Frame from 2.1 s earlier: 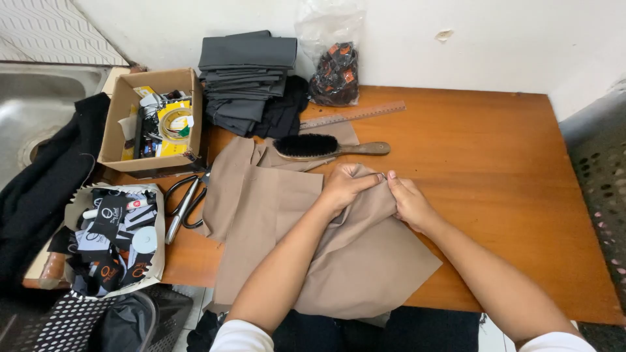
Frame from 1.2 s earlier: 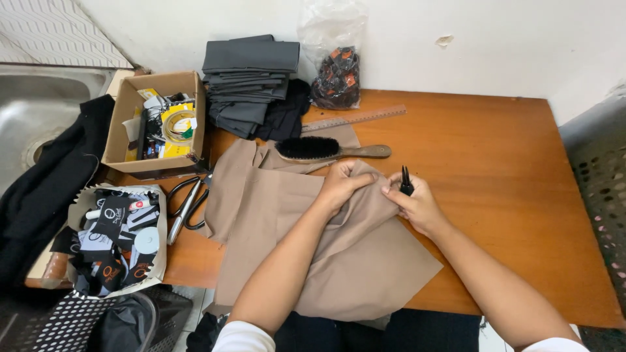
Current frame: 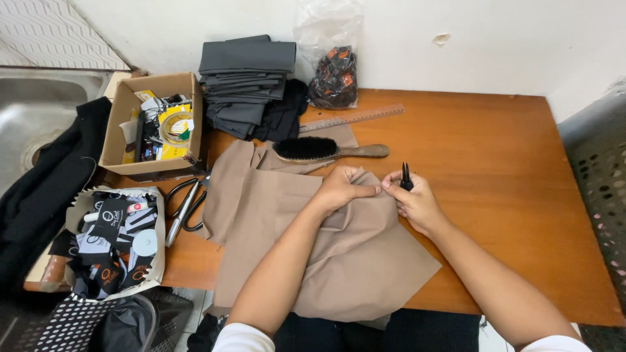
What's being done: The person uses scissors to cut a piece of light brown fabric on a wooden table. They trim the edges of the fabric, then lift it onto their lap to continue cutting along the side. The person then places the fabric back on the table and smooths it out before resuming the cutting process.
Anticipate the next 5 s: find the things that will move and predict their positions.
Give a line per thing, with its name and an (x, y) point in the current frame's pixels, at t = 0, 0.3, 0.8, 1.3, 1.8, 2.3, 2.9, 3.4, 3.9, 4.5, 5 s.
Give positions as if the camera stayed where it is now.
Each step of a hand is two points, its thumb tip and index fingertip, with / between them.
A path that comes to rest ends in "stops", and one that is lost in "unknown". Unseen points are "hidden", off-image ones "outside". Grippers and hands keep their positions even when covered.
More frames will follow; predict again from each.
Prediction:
small black thread snips: (406, 181) (412, 178) (415, 179) (410, 182) (410, 181) (410, 179) (441, 166) (411, 180) (414, 177) (413, 173) (410, 176)
left hand: (377, 191)/(374, 187) (372, 190)/(371, 187) (379, 182)/(376, 180) (378, 192)/(375, 187) (377, 194)/(375, 188) (378, 191)/(374, 190) (377, 182)/(378, 174) (374, 169)/(373, 162) (380, 187)/(375, 162) (383, 182)/(377, 169) (383, 179)/(380, 172)
right hand: (384, 183)/(386, 181) (390, 176)/(390, 176) (404, 171)/(398, 186) (383, 185)/(384, 179) (385, 180)/(386, 176) (385, 180)/(387, 175) (426, 154)/(423, 154) (388, 181)/(389, 177) (391, 178)/(392, 176) (397, 175)/(396, 177) (392, 175)/(394, 174)

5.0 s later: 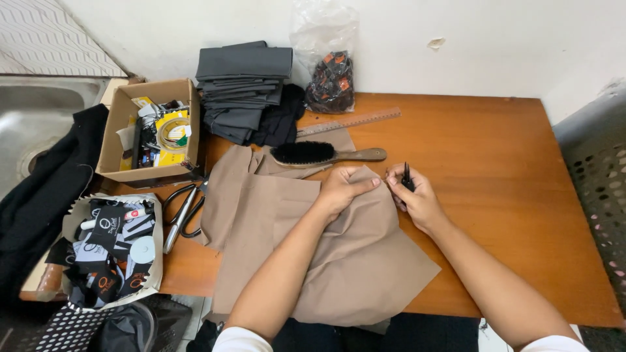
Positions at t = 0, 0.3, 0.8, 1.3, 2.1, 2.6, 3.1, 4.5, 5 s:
small black thread snips: (407, 180) (411, 177) (413, 175) (419, 185) (417, 177) (422, 178) (441, 165) (416, 179) (420, 172)
left hand: (380, 183)/(378, 176) (379, 183)/(376, 181) (378, 181)/(377, 182) (381, 186)/(376, 180) (378, 182)/(375, 185) (379, 183)/(379, 188) (382, 197)/(378, 191) (386, 189)/(386, 182) (377, 183)/(375, 179)
right hand: (389, 179)/(391, 177) (393, 173)/(394, 174) (400, 168)/(400, 175) (403, 179)/(402, 196) (402, 173)/(401, 173) (410, 167)/(408, 171) (426, 155)/(423, 154) (402, 172)/(400, 180) (412, 163)/(397, 169)

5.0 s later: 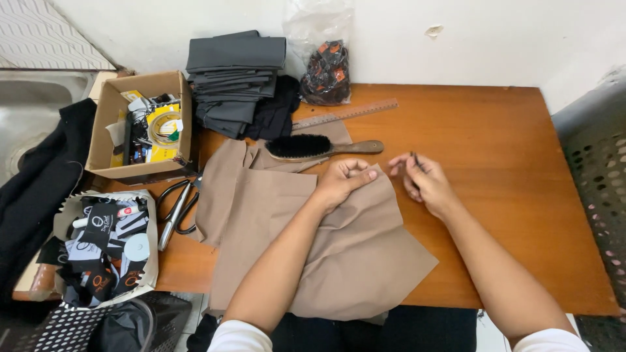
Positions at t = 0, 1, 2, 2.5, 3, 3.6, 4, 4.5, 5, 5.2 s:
small black thread snips: (418, 164) (390, 184) (384, 177) (384, 177) (383, 177) (383, 178) (385, 181) (384, 180) (393, 189) (393, 188)
right hand: (409, 155)/(395, 162) (387, 170)/(378, 185) (390, 174)/(378, 191) (387, 177)/(376, 191) (384, 173)/(372, 188) (389, 175)/(378, 191) (384, 174)/(369, 185) (390, 176)/(375, 186) (389, 174)/(377, 180) (389, 172)/(376, 177)

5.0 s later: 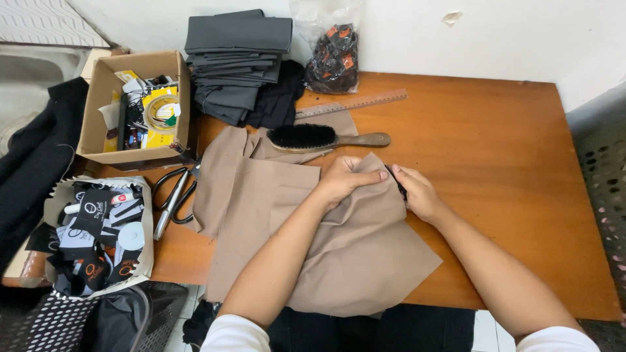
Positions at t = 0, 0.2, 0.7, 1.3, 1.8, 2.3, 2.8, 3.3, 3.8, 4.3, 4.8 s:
left hand: (386, 177)/(380, 176) (379, 164)/(379, 164) (378, 166)/(377, 164) (376, 169)/(374, 168) (375, 170)/(373, 167) (383, 164)/(381, 158) (384, 164)/(381, 157) (383, 166)/(380, 158) (388, 172)/(384, 164) stops

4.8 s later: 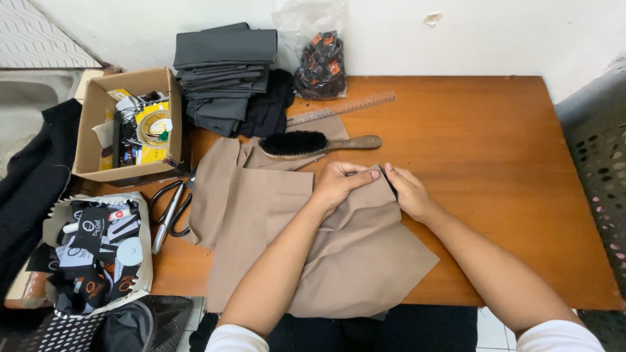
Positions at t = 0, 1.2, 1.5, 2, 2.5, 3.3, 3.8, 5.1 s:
small black thread snips: (389, 182) (401, 171) (413, 158) (402, 166) (391, 179) (384, 174) (384, 171) (391, 185)
right hand: (390, 166)/(377, 183) (376, 177)/(379, 169) (396, 156)/(391, 158) (381, 173)/(384, 167) (389, 159)/(379, 181) (394, 168)/(375, 181) (392, 161)/(376, 180) (384, 167)/(395, 193)

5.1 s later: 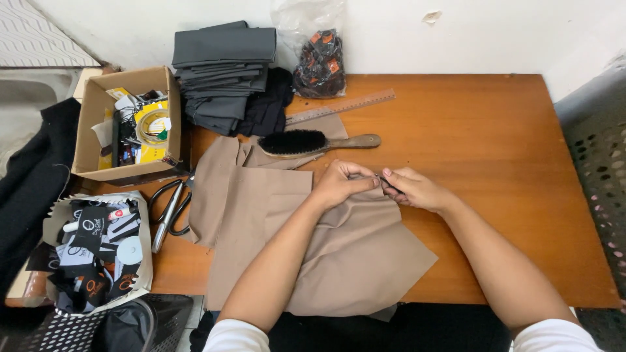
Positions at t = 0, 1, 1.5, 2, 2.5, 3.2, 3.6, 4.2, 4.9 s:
small black thread snips: (389, 183) (406, 167) (408, 162) (401, 169) (389, 183) (386, 180) stops
left hand: (380, 184)/(380, 177) (346, 143)/(344, 136) (353, 146)/(352, 140) (375, 185)/(351, 163) (364, 173)/(343, 159) stops
right hand: (382, 166)/(393, 191) (390, 163)/(384, 170) (387, 162)/(388, 161) (382, 173)/(384, 169) (388, 166)/(380, 188) stops

